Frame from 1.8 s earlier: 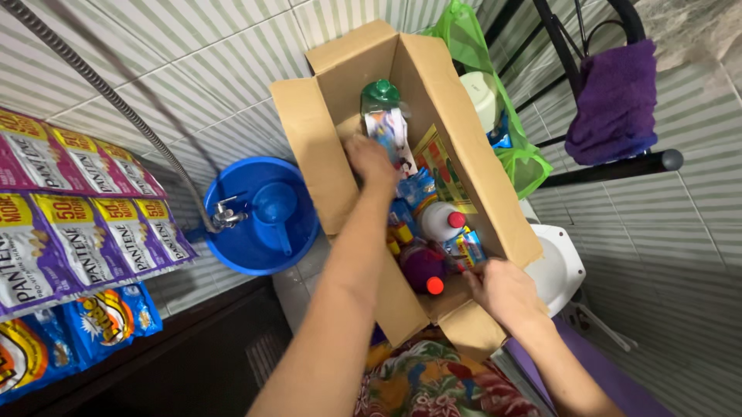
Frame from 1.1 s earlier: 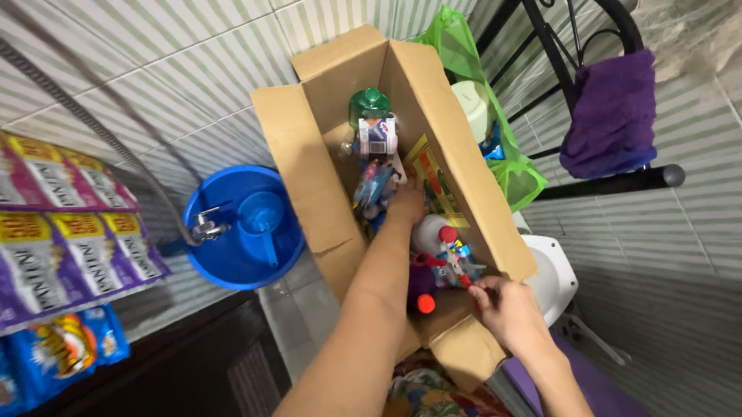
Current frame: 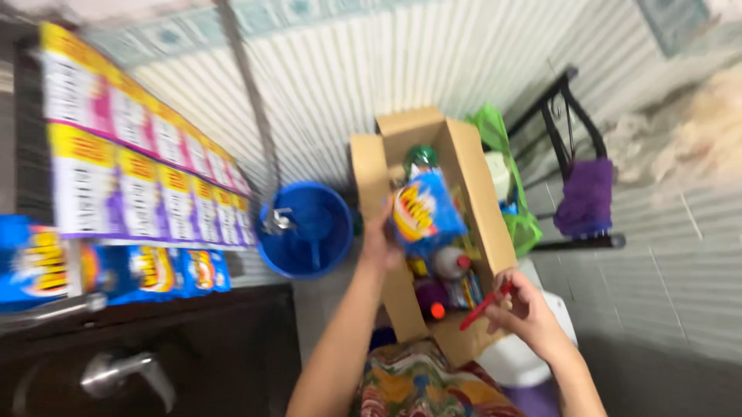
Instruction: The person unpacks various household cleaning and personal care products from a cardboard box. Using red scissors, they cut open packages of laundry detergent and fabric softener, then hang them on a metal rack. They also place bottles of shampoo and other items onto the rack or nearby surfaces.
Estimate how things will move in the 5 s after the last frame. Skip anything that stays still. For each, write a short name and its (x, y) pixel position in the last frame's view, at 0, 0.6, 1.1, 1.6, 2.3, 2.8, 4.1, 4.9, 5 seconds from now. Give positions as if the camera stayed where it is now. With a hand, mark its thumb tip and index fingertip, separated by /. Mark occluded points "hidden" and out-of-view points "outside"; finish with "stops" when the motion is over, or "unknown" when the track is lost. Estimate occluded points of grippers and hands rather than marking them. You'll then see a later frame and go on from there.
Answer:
red-handled scissors: (487, 303) (468, 285) (446, 282) (458, 270) (472, 333) (470, 344) (493, 347) (494, 340) (495, 337)
blue Pride detergent sachet strip: (425, 213) (344, 299) (344, 271) (353, 268) (376, 263) (398, 260) (437, 288) (461, 278) (459, 277)
left hand: (389, 200)/(408, 192) (319, 263)/(366, 246) (329, 241)/(361, 208) (337, 239)/(389, 199) (356, 210)/(401, 177) (370, 212)/(411, 182) (395, 230)/(441, 203) (417, 220)/(457, 207) (418, 223)/(454, 210)
right hand: (486, 314)/(498, 295) (456, 271)/(452, 280) (443, 309)/(444, 264) (452, 296)/(481, 273) (541, 408)/(458, 367) outside/(447, 373) outside/(457, 369) (518, 408)/(479, 384) (518, 400)/(480, 383)

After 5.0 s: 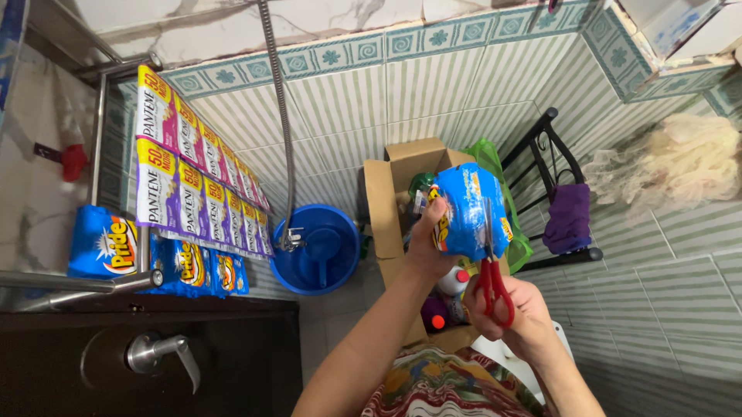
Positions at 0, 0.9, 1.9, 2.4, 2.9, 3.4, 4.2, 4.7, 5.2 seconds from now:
red-handled scissors: (492, 272) (540, 228) (555, 195) (578, 180) (578, 190) (546, 201) (479, 250) (492, 252) (453, 259)
blue Pride detergent sachet strip: (470, 211) (449, 204) (507, 231) (515, 209) (518, 199) (445, 262) (430, 271) (432, 257) (419, 205)
left hand: (438, 201)/(462, 195) (397, 178)/(442, 176) (485, 275)/(475, 206) (488, 246)/(472, 185) (483, 220)/(475, 207) (454, 229)/(455, 223) (452, 253)/(452, 223) (438, 241)/(439, 205) (409, 173)/(405, 149)
right hand: (507, 306)/(482, 310) (513, 263)/(518, 233) (546, 194)/(536, 204) (570, 174)/(546, 174) (577, 178)/(552, 183) (557, 205)/(535, 231) (500, 258)/(510, 283) (490, 269)/(481, 275) (448, 278)/(460, 278)

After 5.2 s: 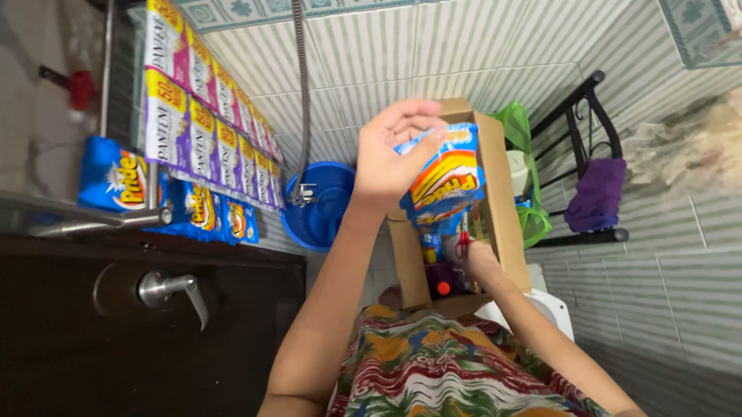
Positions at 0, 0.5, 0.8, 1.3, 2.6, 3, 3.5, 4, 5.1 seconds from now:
blue Pride detergent sachet strip: (444, 174) (428, 150) (400, 137) (294, 242) (227, 155) (189, 97) (161, 69) (178, 75) (112, 1)
left hand: (437, 138)/(436, 111) (408, 102)/(398, 69) (341, 102)/(330, 69) (295, 265)/(262, 233) (200, 266)/(205, 253) (210, 196)/(244, 204) (132, 73)/(132, 75) (75, 66)/(103, 67) (82, 101)/(85, 101)
right hand: (457, 256)/(469, 257) (428, 223)/(462, 165) (412, 191)/(431, 154) (309, 241)/(293, 198) (214, 89)/(220, 80) (192, 54)/(212, 56) (221, 114)/(216, 94) (251, 114)/(240, 101) (133, 29)/(85, 11)

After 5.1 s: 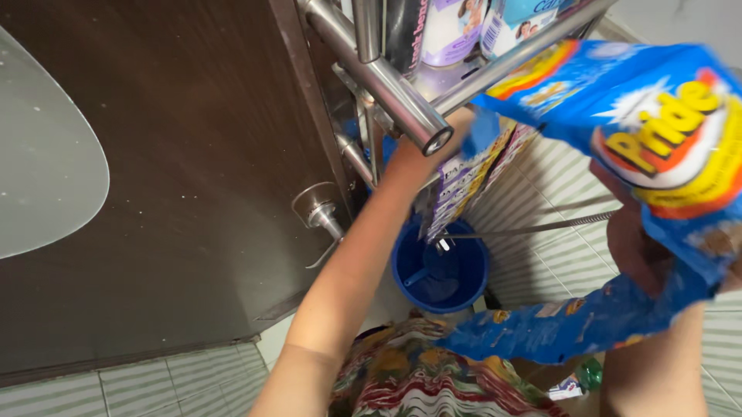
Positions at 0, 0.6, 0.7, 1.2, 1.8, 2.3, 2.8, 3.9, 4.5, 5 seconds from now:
blue Pride detergent sachet strip: (655, 139) (655, 120) (657, 118) (631, 117) (612, 103) (605, 154) (579, 147) (590, 156) (574, 146) (589, 141)
left hand: (472, 118)/(468, 115) (447, 111)/(444, 105) (447, 113)/(444, 106) (446, 130)/(444, 120) (447, 142)/(447, 130) (446, 112)/(445, 103) (482, 81)/(481, 74) (456, 124)/(457, 120) (448, 118)/(448, 116) (430, 120)/(428, 119)
right hand: (708, 223)/(659, 151) outside/(669, 107) outside/(667, 104) (694, 157)/(627, 108) (653, 139)/(599, 88) (614, 112)/(581, 66) (592, 104)/(573, 57) (613, 107)/(575, 72) (588, 99)/(559, 74) (601, 96)/(567, 77)

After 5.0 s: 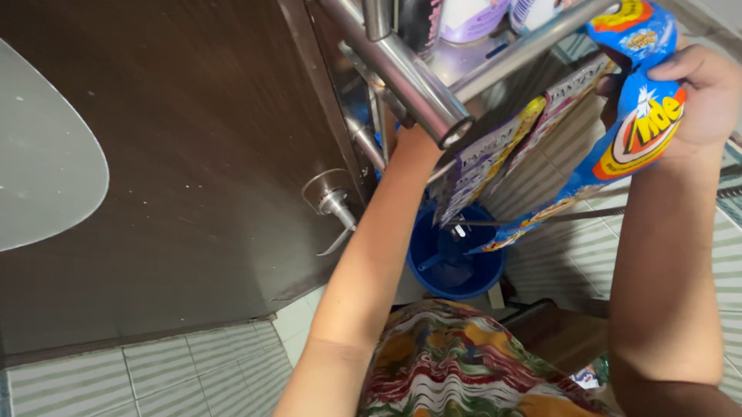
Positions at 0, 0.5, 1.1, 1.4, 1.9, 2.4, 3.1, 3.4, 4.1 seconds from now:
blue Pride detergent sachet strip: (643, 122) (671, 106) (639, 113) (636, 119) (590, 77) (561, 83) (553, 111) (534, 93) (500, 120)
left hand: (451, 97)/(448, 96) (477, 172)/(475, 168) (451, 159)/(466, 150) (444, 148)/(453, 141) (439, 145)/(446, 141) (451, 144)/(445, 142) (459, 158)/(451, 146) (459, 169)/(445, 157) (449, 204)/(443, 207)
right hand: (668, 68)/(625, 45) (664, 36)/(637, 64) (617, 53)/(593, 50) (614, 58)/(590, 50) (594, 4)/(574, 1) outside (541, 55)/(525, 53) (525, 28)/(511, 22) (498, 66)/(488, 59)

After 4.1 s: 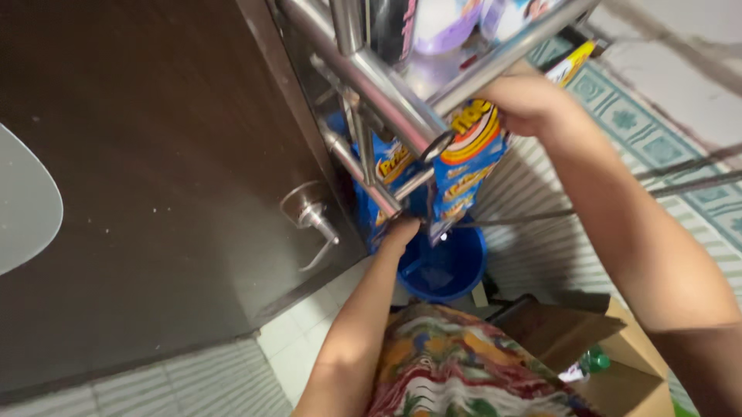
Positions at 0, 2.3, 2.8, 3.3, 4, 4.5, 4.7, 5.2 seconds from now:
blue Pride detergent sachet strip: (470, 137) hidden (467, 105) (465, 103) (457, 113) (448, 102) (451, 102) (449, 112)
left hand: (421, 216)/(416, 218) (486, 125)/(462, 80) (447, 102)/(446, 90) (428, 135)/(419, 132) (432, 123)/(426, 117) (424, 113)/(417, 97) (420, 105)/(423, 100) (425, 99)/(429, 84)

